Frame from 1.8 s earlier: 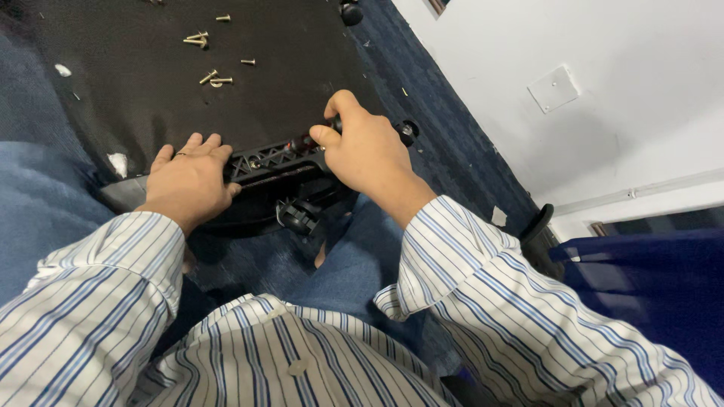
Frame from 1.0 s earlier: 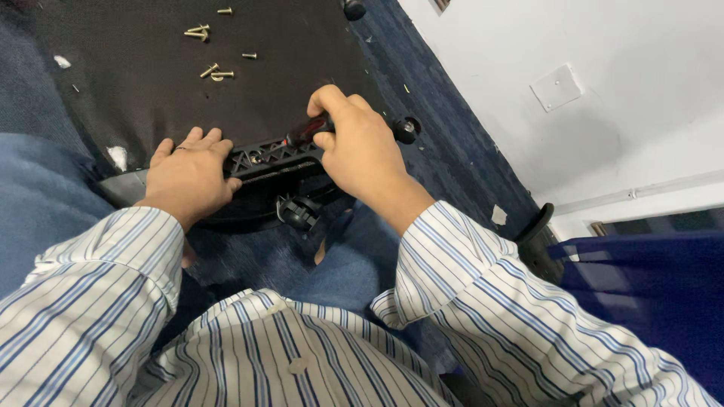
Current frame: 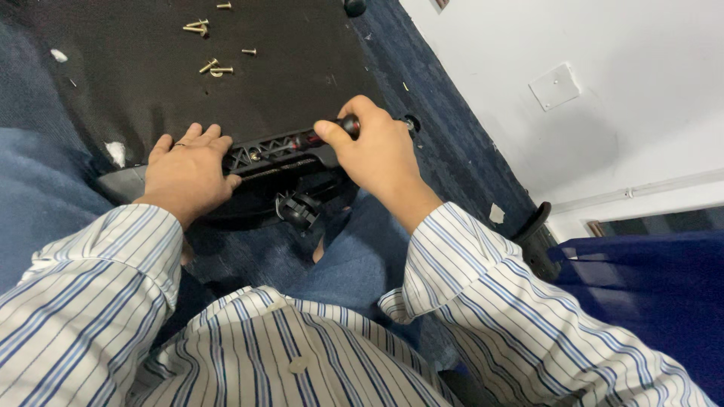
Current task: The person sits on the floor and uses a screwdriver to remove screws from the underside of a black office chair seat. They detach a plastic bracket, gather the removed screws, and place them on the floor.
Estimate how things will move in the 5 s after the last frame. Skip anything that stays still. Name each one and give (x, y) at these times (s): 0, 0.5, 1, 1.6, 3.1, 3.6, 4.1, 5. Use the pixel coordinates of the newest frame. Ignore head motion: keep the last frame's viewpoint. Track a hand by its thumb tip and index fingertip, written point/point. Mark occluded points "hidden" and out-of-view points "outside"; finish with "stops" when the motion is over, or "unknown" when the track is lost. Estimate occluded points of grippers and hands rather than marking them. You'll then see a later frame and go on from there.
red and black screwdriver: (313, 138) (286, 125) (286, 123) (279, 114) (289, 117) (291, 128) (299, 118) (287, 118)
left hand: (236, 183)/(227, 142) (238, 179)/(229, 138) (238, 176)/(229, 133) (237, 172)/(229, 129) (236, 172)/(229, 127) (237, 171)/(230, 124) (237, 172)/(231, 126) (236, 179)/(227, 133)
right hand: (315, 124)/(342, 126) (283, 103)/(299, 90) (290, 111)/(309, 84) (272, 100)/(279, 72) (295, 108)/(307, 83) (299, 119)/(316, 90) (315, 114)/(319, 86) (295, 124)/(300, 100)

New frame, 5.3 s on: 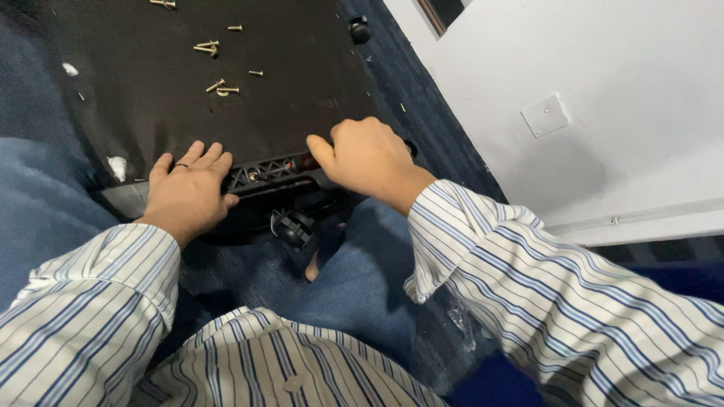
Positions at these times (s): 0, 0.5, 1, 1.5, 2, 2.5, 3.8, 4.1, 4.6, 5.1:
red and black screwdriver: (307, 162) (285, 148) (270, 147) (279, 153) (277, 145) (270, 154) (293, 145) (285, 151) (285, 151) (295, 145)
left hand: (234, 201)/(228, 156) (238, 201)/(230, 158) (236, 203)/(227, 160) (236, 202)/(226, 159) (236, 199)/(227, 155) (232, 200)/(226, 158) (230, 194)/(226, 151) (230, 194)/(226, 152) (231, 199)/(226, 157) (182, 207)/(137, 167)
right hand: (309, 144)/(341, 157) (287, 136)/(310, 121) (271, 152)/(276, 119) (262, 124)/(298, 128) (282, 146)/(293, 127) (266, 140)/(295, 133) (293, 155)/(312, 127) (292, 158)/(312, 137) (281, 157)/(307, 151) (300, 150)/(314, 127)

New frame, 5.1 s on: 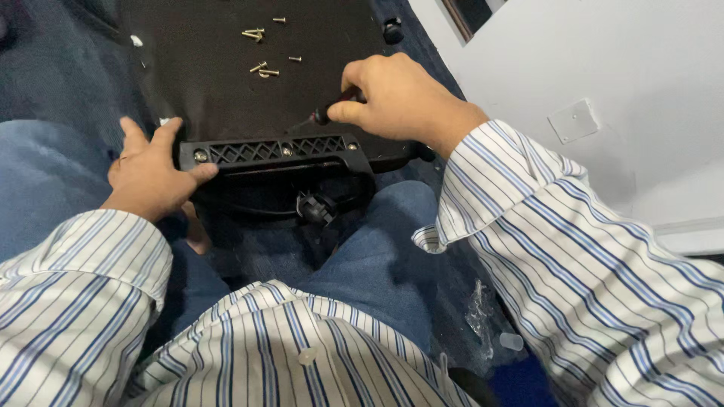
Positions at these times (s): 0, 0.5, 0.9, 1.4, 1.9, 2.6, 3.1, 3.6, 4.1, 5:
red and black screwdriver: (326, 113) (248, 139) (249, 136) (248, 135) (237, 136) (239, 135) (231, 140) (233, 143) (237, 151) (234, 134)
left hand: (210, 170)/(174, 128) (207, 184)/(185, 143) (205, 176)/(187, 148) (201, 176)/(183, 151) (204, 180)/(183, 155) (202, 178)/(185, 156) (205, 193)/(193, 158) (206, 196)/(196, 159) (208, 203)/(196, 169) (207, 197)/(196, 165)
right hand: (331, 118)/(347, 98) (251, 152)/(264, 131) (254, 146)/(268, 123) (251, 146)/(264, 125) (245, 148)/(252, 124) (245, 148)/(253, 125) (226, 124)/(239, 101) (234, 127)/(252, 102) (234, 135)/(250, 108) (247, 128)/(237, 97)

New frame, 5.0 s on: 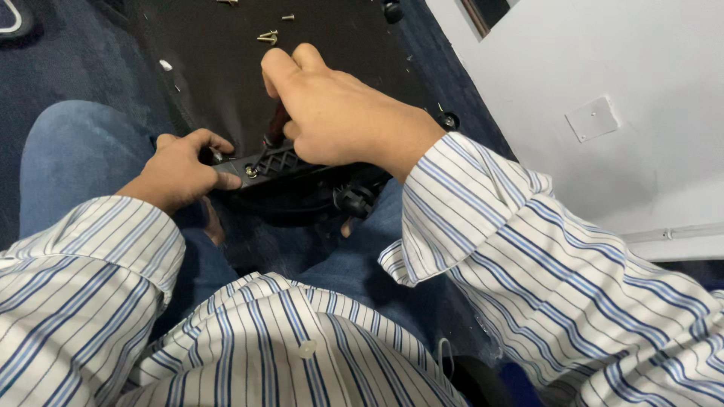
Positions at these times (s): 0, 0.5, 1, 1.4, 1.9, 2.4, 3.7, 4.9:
red and black screwdriver: (276, 127) (260, 133) (271, 134) (264, 154) (270, 158) (273, 146) (275, 150) (290, 159)
left hand: (236, 185)/(226, 152) (236, 187)/(226, 152) (236, 188)/(224, 154) (238, 192)/(225, 156) (235, 192)/(225, 155) (236, 194)/(225, 158) (232, 195)/(211, 165) (238, 192)/(212, 160)
right hand: (290, 122)/(282, 89) (263, 134)/(262, 101) (276, 142)/(280, 106) (263, 131)/(289, 111) (270, 147)/(296, 127) (278, 141)/(284, 114) (287, 156)/(302, 128) (298, 172)/(309, 146)

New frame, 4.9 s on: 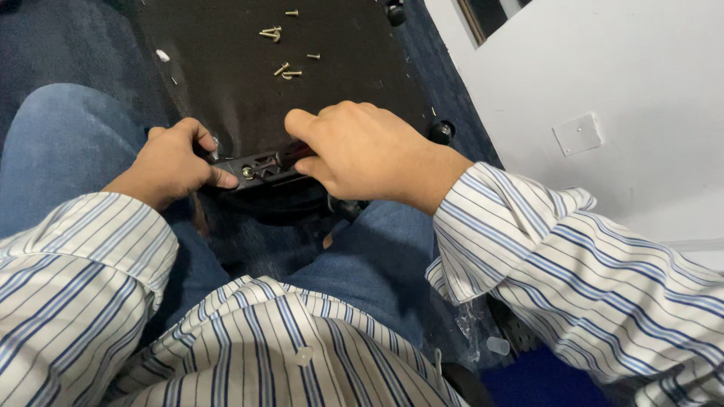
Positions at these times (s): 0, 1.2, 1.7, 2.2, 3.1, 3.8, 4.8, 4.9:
red and black screwdriver: (293, 155) (275, 167) (281, 148) (251, 169) (256, 145) (266, 150) (266, 152) (265, 156)
right hand: (301, 168)/(313, 143) (275, 152)/(316, 159) (294, 158)/(299, 126) (251, 155)/(280, 136) (250, 146)/(279, 141) (273, 163)/(284, 135) (283, 167)/(270, 151) (284, 167)/(268, 154)

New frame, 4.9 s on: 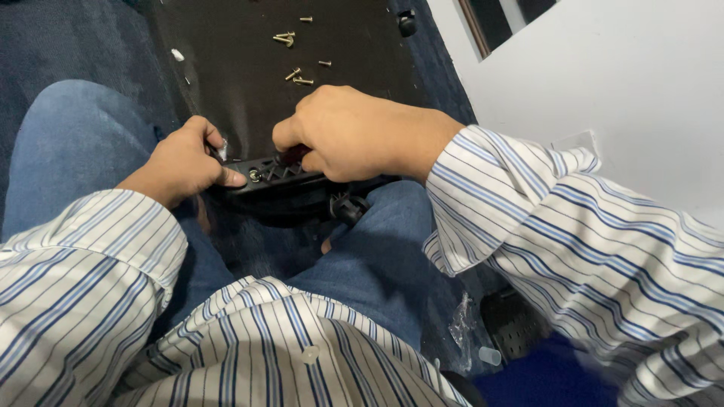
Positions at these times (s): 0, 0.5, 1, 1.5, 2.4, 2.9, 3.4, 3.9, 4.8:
red and black screwdriver: (292, 155) (283, 157) (285, 159) (289, 153) (380, 138) (376, 140) (347, 142) (352, 136) (364, 139)
left hand: (242, 183)/(217, 149) (240, 182)/(215, 146) (239, 182)/(215, 146) (235, 179)/(213, 146) (282, 165)/(281, 115) (272, 177)/(285, 123) (280, 172)/(270, 144) (278, 173)/(268, 142) (270, 163)/(266, 136)
right hand: (310, 165)/(294, 153) (290, 151)/(302, 145) (298, 174)/(313, 146) (293, 161)/(316, 153) (385, 153)/(393, 131) (377, 154)/(384, 132) (356, 153)/(364, 131) (344, 135)/(358, 124) (375, 107)/(380, 120)

